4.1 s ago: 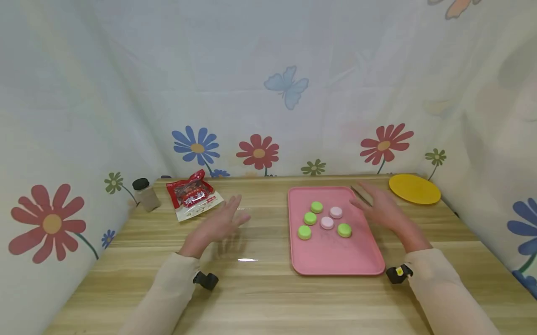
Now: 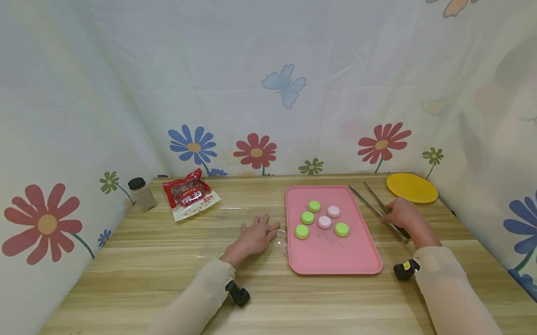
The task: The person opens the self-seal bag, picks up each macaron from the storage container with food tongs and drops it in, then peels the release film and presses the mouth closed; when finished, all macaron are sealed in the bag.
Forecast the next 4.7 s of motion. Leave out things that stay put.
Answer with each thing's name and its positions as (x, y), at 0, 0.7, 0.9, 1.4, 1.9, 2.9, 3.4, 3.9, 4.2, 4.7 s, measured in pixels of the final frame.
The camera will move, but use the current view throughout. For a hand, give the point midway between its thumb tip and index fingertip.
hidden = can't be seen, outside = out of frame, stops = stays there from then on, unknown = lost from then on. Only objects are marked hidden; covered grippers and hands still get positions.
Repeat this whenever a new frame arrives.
metal food tongs: (378, 209) (378, 209) (378, 209) (378, 210) (381, 210) (386, 206) (385, 199) (378, 204) (373, 215) (373, 217)
left hand: (273, 225) (272, 222) (270, 218) (267, 216) stops

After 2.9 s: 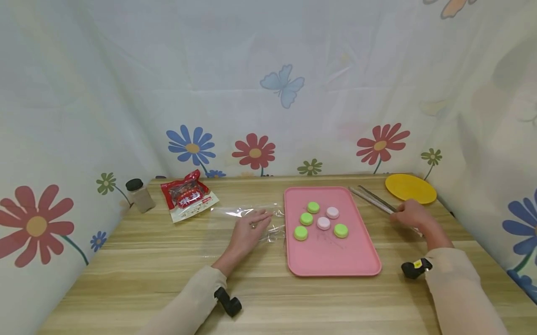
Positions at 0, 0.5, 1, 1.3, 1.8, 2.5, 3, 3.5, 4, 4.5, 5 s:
metal food tongs: (385, 207) (384, 200) (377, 205) (373, 216) (372, 218) (370, 211) (344, 216) (321, 219) (297, 218) (284, 219) (278, 218)
pink macaron: (332, 212) (332, 212) (332, 212) (332, 212) (332, 212) (328, 204) (304, 214) (282, 220) (268, 220) (254, 221) (239, 221)
right hand: (384, 217) (377, 207) (373, 210) (372, 220) (373, 221) (371, 216) (349, 218) (325, 221) (303, 220) (291, 224) (282, 222)

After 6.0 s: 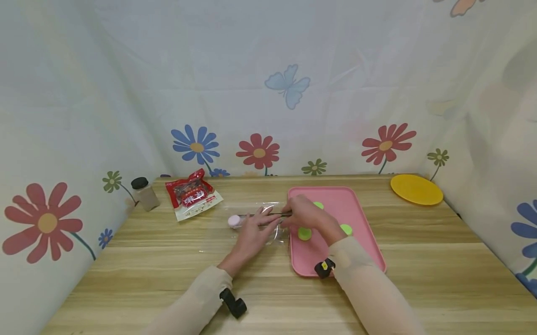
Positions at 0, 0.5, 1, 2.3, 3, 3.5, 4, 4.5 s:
metal food tongs: (272, 218) (273, 219) (279, 219) (314, 213) (342, 204) (357, 211) stops
right hand: (274, 221) (276, 223) (281, 224) (320, 218) (348, 210) (361, 216) stops

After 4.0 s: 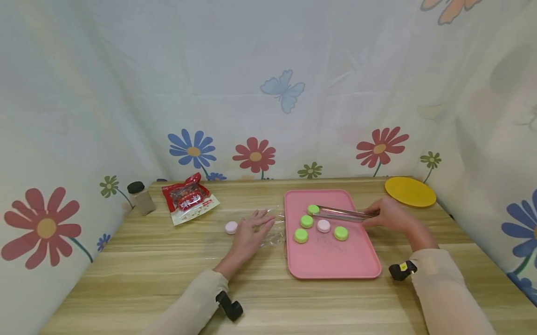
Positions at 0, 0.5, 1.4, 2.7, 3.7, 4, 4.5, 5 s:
metal food tongs: (350, 215) (353, 214) (322, 223) (291, 219) (277, 217) (275, 217) (271, 216) (269, 217)
green macaron: (313, 209) (315, 207) (284, 223) hidden (239, 216) (238, 216) (234, 216) (231, 218)
right hand: (353, 219) (355, 217) (331, 226) (298, 224) (278, 222) (276, 221) (272, 219) (269, 219)

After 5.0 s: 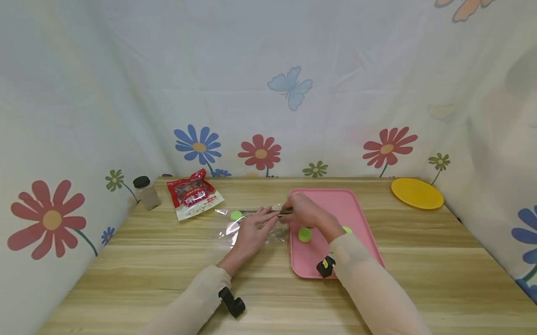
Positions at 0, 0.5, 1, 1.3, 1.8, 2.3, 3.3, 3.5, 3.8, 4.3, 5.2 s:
metal food tongs: (274, 215) (275, 215) (275, 215) (276, 215) (304, 215) (334, 213) (380, 228) (385, 231) (386, 233) (385, 231) (329, 223)
green macaron: (347, 231) (347, 231) (347, 231) (347, 231) (347, 231) (347, 231) (347, 231) (347, 231) (346, 233) (345, 231) (291, 224)
right hand: (274, 217) (276, 218) (275, 218) (277, 219) (304, 220) (342, 220) (386, 229) (393, 233) (394, 234) (393, 231) (337, 224)

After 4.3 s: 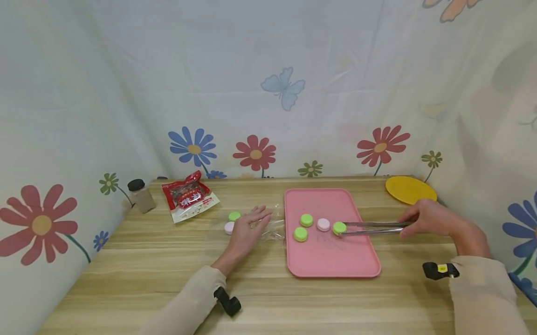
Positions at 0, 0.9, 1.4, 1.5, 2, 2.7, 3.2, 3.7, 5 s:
metal food tongs: (380, 228) (324, 221) (302, 231) (302, 231) (288, 232) (270, 232) (266, 231) (267, 233) (303, 225)
green macaron: (339, 228) (286, 222) (266, 239) (265, 240) (250, 239) (229, 239) (224, 238) stops
right hand: (387, 228) (332, 223) (311, 229) (310, 229) (298, 232) (277, 231) (269, 231) (272, 235) (318, 225)

